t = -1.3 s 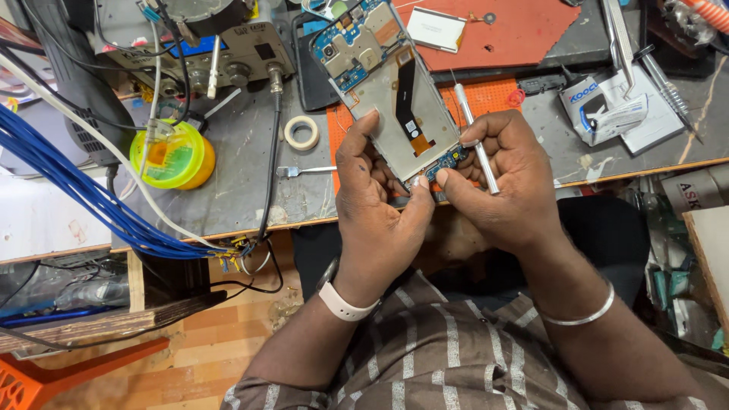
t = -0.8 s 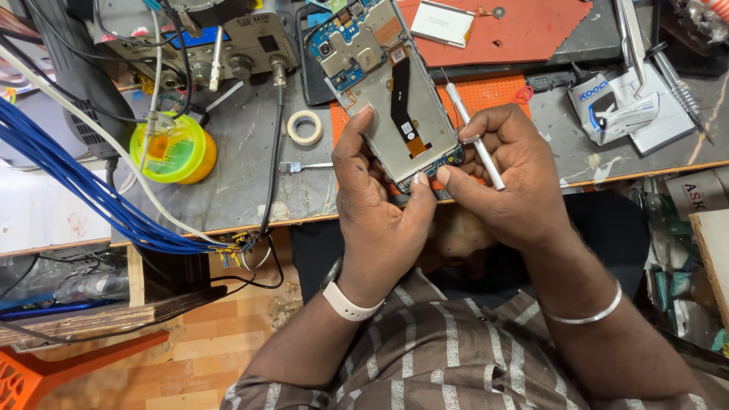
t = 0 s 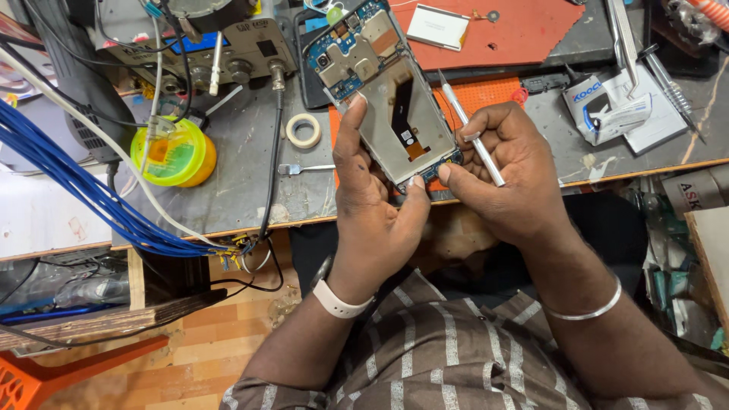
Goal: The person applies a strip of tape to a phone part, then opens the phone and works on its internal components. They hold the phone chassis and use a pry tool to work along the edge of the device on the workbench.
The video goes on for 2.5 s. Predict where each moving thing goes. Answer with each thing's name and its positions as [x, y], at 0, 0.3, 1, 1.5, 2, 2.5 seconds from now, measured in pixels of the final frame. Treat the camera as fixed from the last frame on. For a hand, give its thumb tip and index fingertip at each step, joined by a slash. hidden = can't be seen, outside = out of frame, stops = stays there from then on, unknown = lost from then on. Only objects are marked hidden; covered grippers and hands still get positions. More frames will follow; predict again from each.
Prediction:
left hand: [416, 182]/[356, 109] [418, 180]/[356, 106] [416, 183]/[362, 114] [419, 179]/[361, 110] [420, 179]/[367, 109] [423, 180]/[371, 113]

